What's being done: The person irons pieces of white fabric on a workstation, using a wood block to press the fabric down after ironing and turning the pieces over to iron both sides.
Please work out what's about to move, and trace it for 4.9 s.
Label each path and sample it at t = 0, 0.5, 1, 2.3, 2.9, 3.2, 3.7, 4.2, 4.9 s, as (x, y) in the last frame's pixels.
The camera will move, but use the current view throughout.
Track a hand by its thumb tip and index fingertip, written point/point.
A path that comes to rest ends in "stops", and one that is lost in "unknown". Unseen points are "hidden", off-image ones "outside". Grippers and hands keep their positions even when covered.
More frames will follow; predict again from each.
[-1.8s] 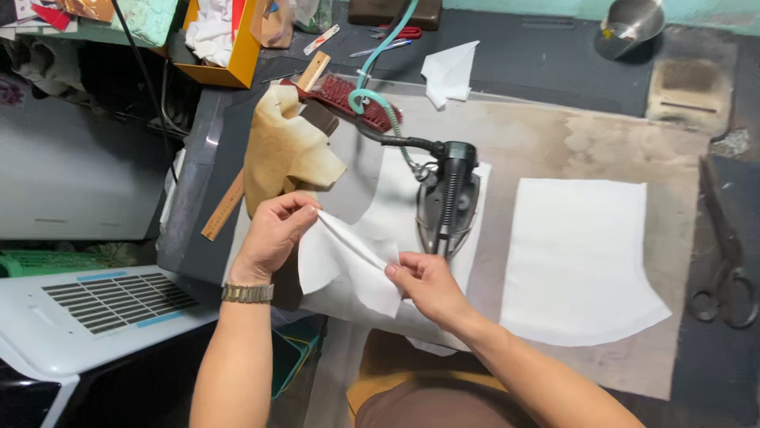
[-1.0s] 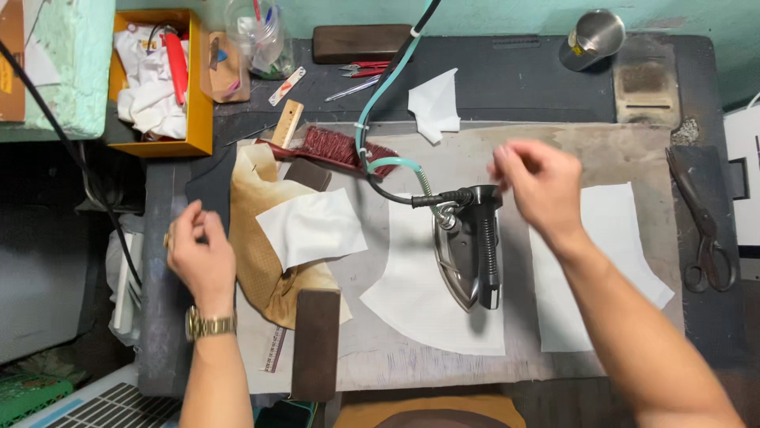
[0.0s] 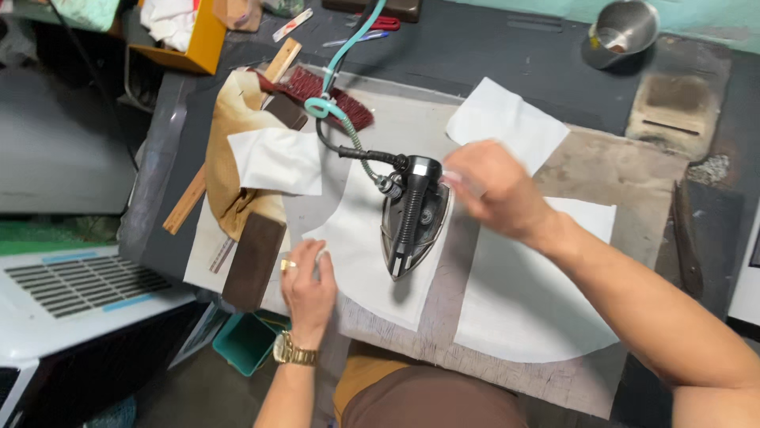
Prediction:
black and steel steam iron: (414, 216) (417, 224) (557, 355) (518, 270) (526, 266) (510, 294) (487, 344) (496, 390) (514, 250)
dark brown wood block: (254, 262) (308, 278) (350, 245) (362, 233) stops
left hand: (325, 252)/(327, 243) (326, 297)/(302, 277) (348, 269)/(346, 244) (365, 256)/(358, 237) stops
right hand: (445, 179)/(442, 168) (390, 251)/(426, 237) (558, 331)/(574, 363) (517, 238)/(536, 270) (524, 234)/(544, 266) (504, 271)/(525, 302) (468, 332)/(487, 352) (495, 372)/(511, 403) (507, 219)/(535, 250)

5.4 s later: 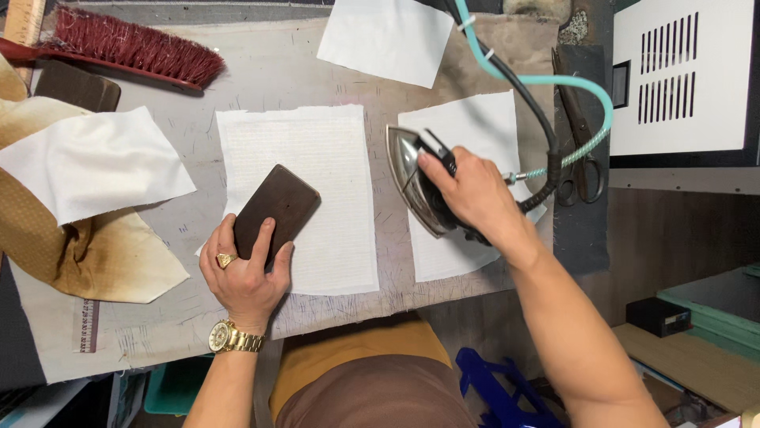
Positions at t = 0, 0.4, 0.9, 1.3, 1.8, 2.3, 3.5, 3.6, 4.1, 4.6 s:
black and steel steam iron: (433, 184) (442, 187) (492, 129) (498, 123) (488, 210) (504, 261) (527, 125) (521, 127) (467, 235) (471, 266)
right hand: (417, 159)/(446, 180) (431, 168)/(465, 184) (490, 104)/(523, 112) (492, 127)/(513, 117) (471, 255)/(492, 222) (486, 313)/(514, 280) (526, 78)/(543, 102) (523, 83)/(539, 106) (440, 266)/(463, 252) (460, 259)/(482, 264)

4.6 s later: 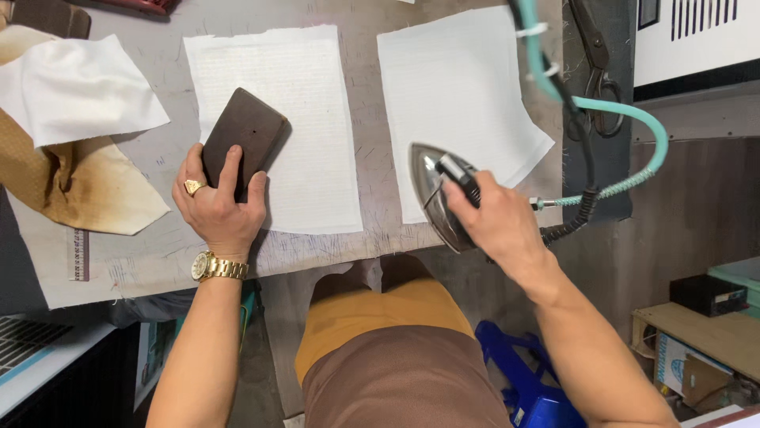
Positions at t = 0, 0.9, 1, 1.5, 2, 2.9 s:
black and steel steam iron: (457, 200) (453, 149) (461, 142) (475, 138) (496, 157) (516, 168)
dark brown wood block: (243, 143) (243, 145) (241, 147) (295, 196) (299, 196) (316, 192)
left hand: (263, 168)/(238, 148) (257, 167)/(238, 149) (256, 173)/(237, 153) (320, 210)/(295, 200) (320, 210)/(297, 201) (339, 211)/(318, 197)
right hand: (443, 190)/(471, 200) (437, 108)/(469, 122) (446, 110)/(480, 116) (453, 172)/(454, 137) (477, 204)/(473, 168) (513, 155)/(509, 137)

